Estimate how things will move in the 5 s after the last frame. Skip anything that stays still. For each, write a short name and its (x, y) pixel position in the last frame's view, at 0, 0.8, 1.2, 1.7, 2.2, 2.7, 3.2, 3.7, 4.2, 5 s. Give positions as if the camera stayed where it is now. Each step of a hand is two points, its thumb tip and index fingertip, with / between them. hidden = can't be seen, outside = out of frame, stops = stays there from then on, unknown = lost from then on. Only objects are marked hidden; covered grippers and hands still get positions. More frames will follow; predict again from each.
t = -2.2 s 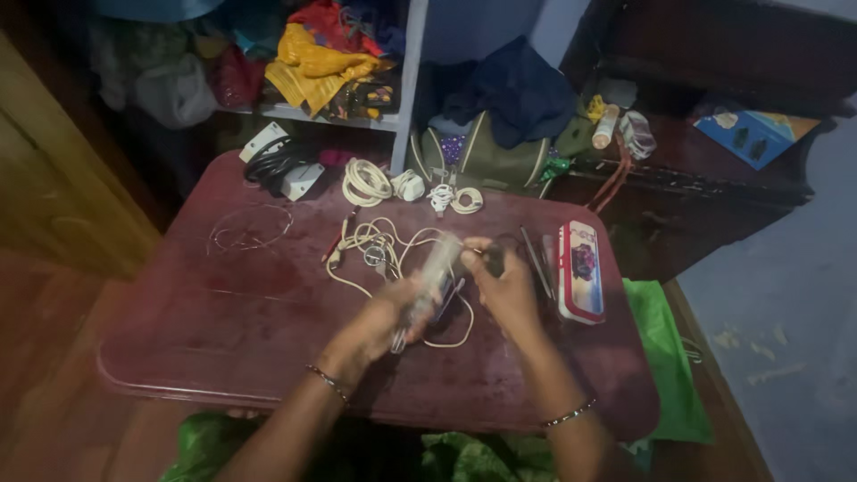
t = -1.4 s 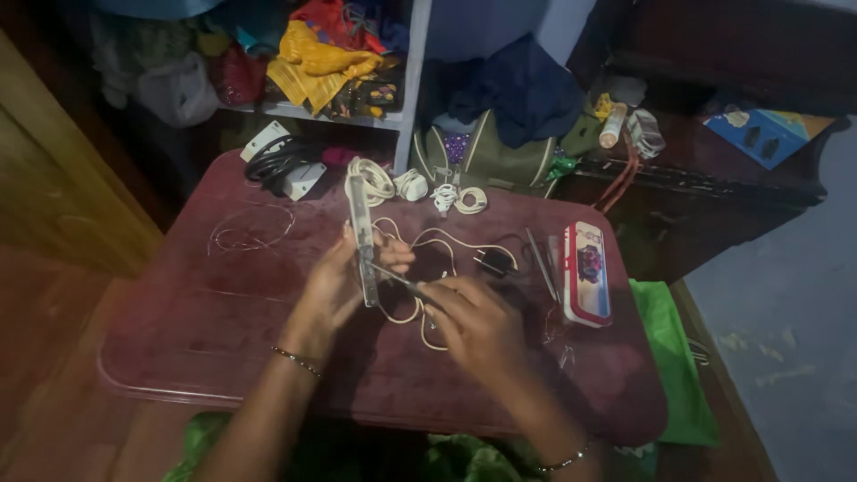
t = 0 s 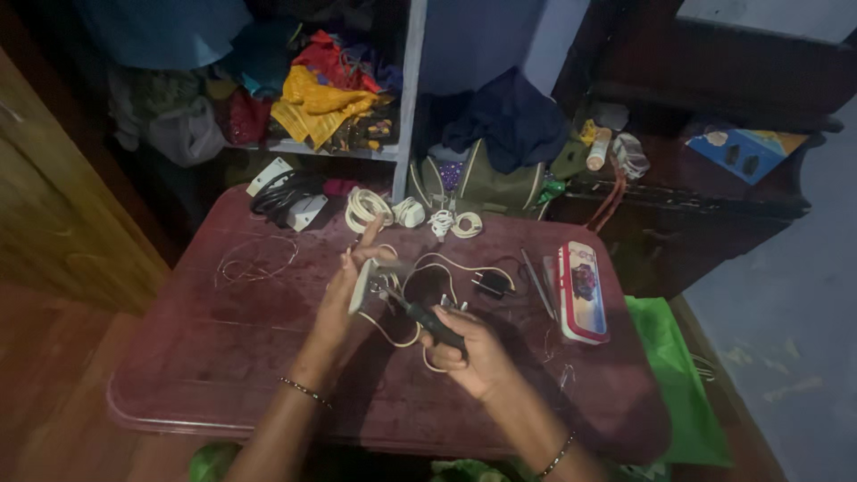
white and metal stapler: (366, 284) (379, 260) (373, 300) (375, 283) (363, 288) (381, 291) (379, 265) (380, 301) (434, 292) (409, 320)
black-handled screwdriver: (420, 316) (414, 322) (403, 315) (409, 322) (406, 324) (423, 310) (426, 310) (419, 321) (484, 293) (485, 291)
left hand: (348, 253)/(389, 256) (375, 263)/(382, 270) (351, 255)/(374, 270) (358, 255)/(381, 265) (339, 248)/(368, 266) (368, 257)/(387, 276) (376, 263)/(389, 277) (370, 263)/(389, 278) (425, 299)/(427, 307) (425, 304)/(427, 304)
right hand: (446, 308)/(434, 317) (430, 316)/(409, 315) (408, 325)/(397, 326) (403, 331)/(395, 342) (392, 335)/(413, 331) (417, 321)/(429, 323) (421, 321)/(427, 332) (411, 330)/(410, 329) (450, 306)/(456, 296) (450, 300)/(456, 297)

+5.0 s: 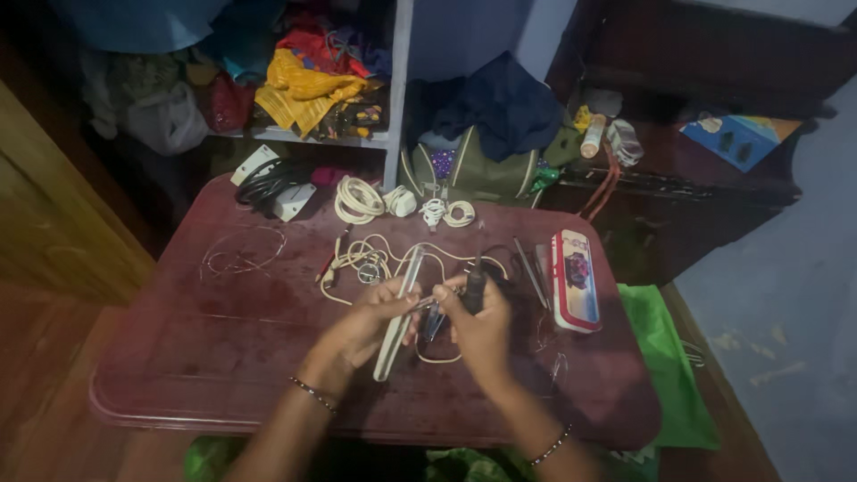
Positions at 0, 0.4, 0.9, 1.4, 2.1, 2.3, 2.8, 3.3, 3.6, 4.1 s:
white and metal stapler: (399, 312) (351, 281) (362, 285) (365, 281) (370, 273) (368, 274) (369, 272) (375, 276) (373, 271) (380, 276)
black-handled screwdriver: (475, 281) (431, 280) (413, 312) (413, 315) (409, 313) (408, 308) (410, 310) (414, 296) (411, 299) (416, 307)
left hand: (416, 296)/(418, 296) (345, 258)/(353, 255) (362, 261)/(371, 258) (372, 267)/(378, 261) (370, 265)/(383, 271) (368, 264)/(379, 269) (372, 264)/(381, 274) (377, 266)/(386, 262) (386, 270)/(392, 266) (390, 278)/(396, 278)
right hand: (440, 291)/(447, 287) (433, 305)/(437, 265) (415, 329)/(415, 294) (416, 330)/(415, 298) (425, 309)/(423, 305) (400, 325)/(425, 307) (420, 306)/(419, 305) (411, 309)/(417, 291) (429, 296)/(409, 301) (426, 297)/(414, 304)

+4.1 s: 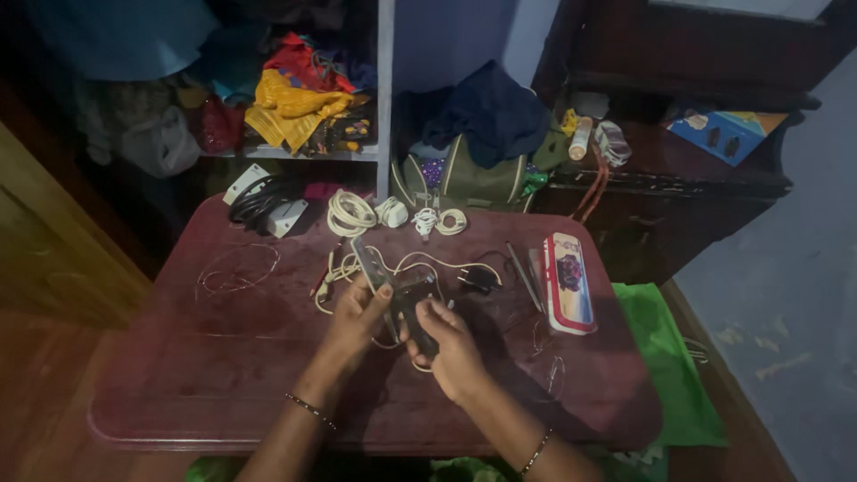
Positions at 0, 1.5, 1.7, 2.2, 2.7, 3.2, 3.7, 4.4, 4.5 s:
white and metal stapler: (376, 288) (364, 285) (329, 275) (323, 272) (346, 278) (350, 278) (360, 281) (272, 265) (293, 265)
black-handled screwdriver: (412, 317) (398, 314) (404, 313) (406, 312) (403, 312) (404, 312) (406, 312) (392, 312) (405, 319)
left hand: (386, 290)/(393, 289) (374, 282)/(377, 277) (339, 266)/(342, 268) (316, 262)/(325, 260) (339, 272)/(348, 270) (347, 270)/(359, 265) (369, 273)/(373, 270) (261, 249)/(271, 253) (284, 260)/(294, 255)
right hand: (422, 307)/(411, 315) (411, 318)/(401, 331) (405, 331)/(425, 318) (405, 329)/(426, 313) (405, 327)/(426, 318) (406, 328)/(424, 321) (425, 311)/(419, 318) (409, 324)/(402, 322) (408, 326)/(407, 313)

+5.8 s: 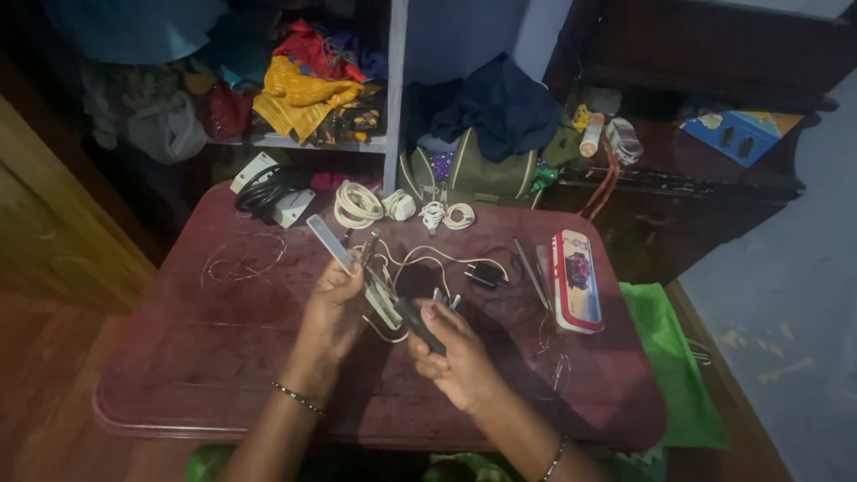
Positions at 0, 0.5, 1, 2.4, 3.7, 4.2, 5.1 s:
white and metal stapler: (354, 272) (390, 289) (383, 277) (326, 283) (342, 284) (346, 284) (341, 289)
black-handled screwdriver: (407, 313) (418, 305) (413, 314) (372, 324) (385, 309) (388, 318) (390, 315)
left hand: (360, 268)/(365, 255) (400, 288)/(401, 283) (390, 287)/(393, 278) (342, 288)/(345, 273) (354, 287)/(358, 277) (356, 285)/(363, 278) (358, 290)/(356, 282)
right hand: (429, 312)/(412, 308) (426, 303)/(423, 291) (418, 315)/(409, 308) (363, 345)/(379, 324) (386, 326)/(387, 315) (393, 322)/(380, 319) (387, 329)/(396, 307)

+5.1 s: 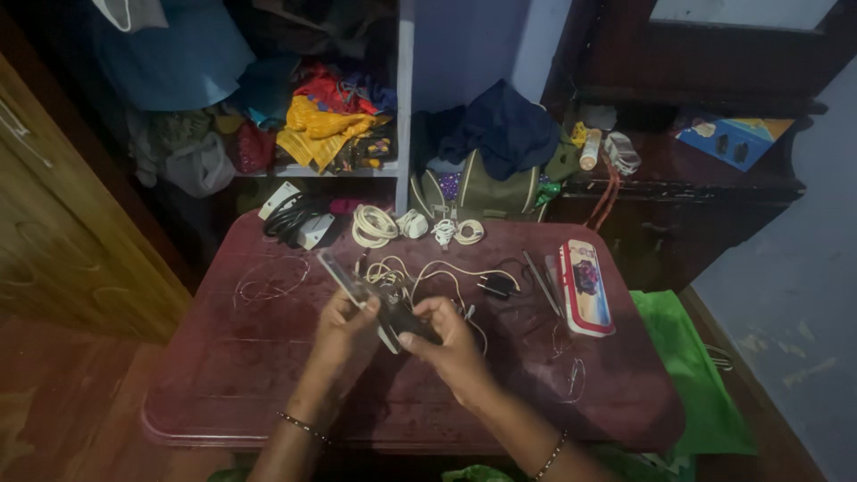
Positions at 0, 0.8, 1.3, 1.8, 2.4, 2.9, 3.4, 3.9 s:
white and metal stapler: (362, 300) (275, 280) (327, 272) (290, 281) (302, 287) (371, 294) (427, 316) (424, 316)
black-handled screwdriver: (408, 323) (408, 311) (425, 312) (421, 314) (445, 317) (436, 332) (493, 284) (461, 302)
left hand: (377, 300)/(376, 293) (292, 270)/(293, 262) (341, 279)/(351, 271) (268, 272)/(295, 264) (282, 271)/(313, 273) (362, 287)/(390, 280) (419, 352)/(426, 297) (430, 348)/(424, 323)
right hand: (406, 336)/(414, 315) (418, 323)/(418, 309) (429, 332)/(437, 297) (419, 331)/(416, 300) (429, 330)/(425, 318) (419, 337)/(413, 331) (463, 301)/(467, 282) (444, 312)/(438, 280)

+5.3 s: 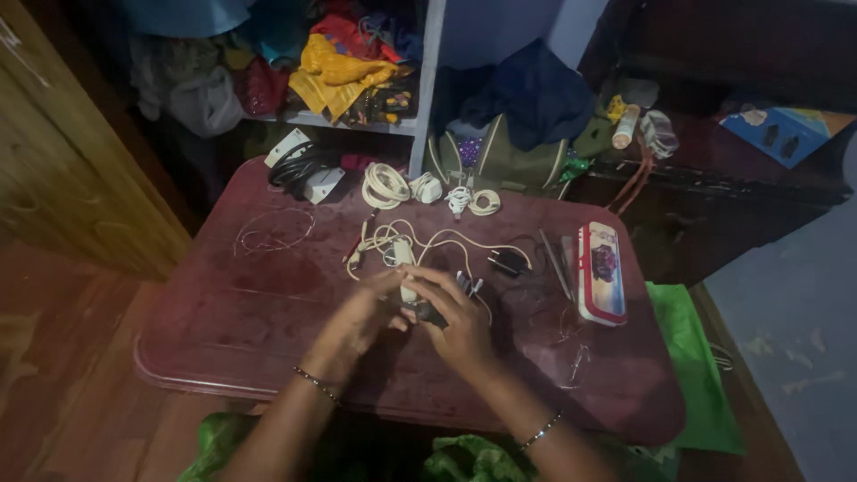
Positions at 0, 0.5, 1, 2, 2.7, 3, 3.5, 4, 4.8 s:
white and metal stapler: (406, 272) (256, 233) (246, 242) stops
black-handled screwdriver: (428, 313) (458, 295) (482, 261) (490, 255) (487, 257) (476, 266) (489, 257) (491, 262) (430, 294)
key ring with keys: (391, 254) (391, 254) (391, 254) hidden (390, 250) (428, 261) (462, 260) (454, 268) (363, 248)
left hand: (401, 269)/(417, 276) (265, 244)/(245, 243) (251, 236)/(224, 238) (402, 258)/(395, 239) (376, 253)/(369, 246) (409, 272)/(408, 264) (449, 269)/(447, 263) (434, 276)/(452, 294) (338, 227)/(378, 212)
right hand: (414, 314)/(405, 281) (439, 295)/(439, 263) (466, 271)/(473, 250) (473, 269)/(477, 254) (470, 269)/(473, 255) (455, 270)/(459, 258) (471, 261)/(469, 259) (468, 265)/(474, 263) (427, 314)/(426, 280)

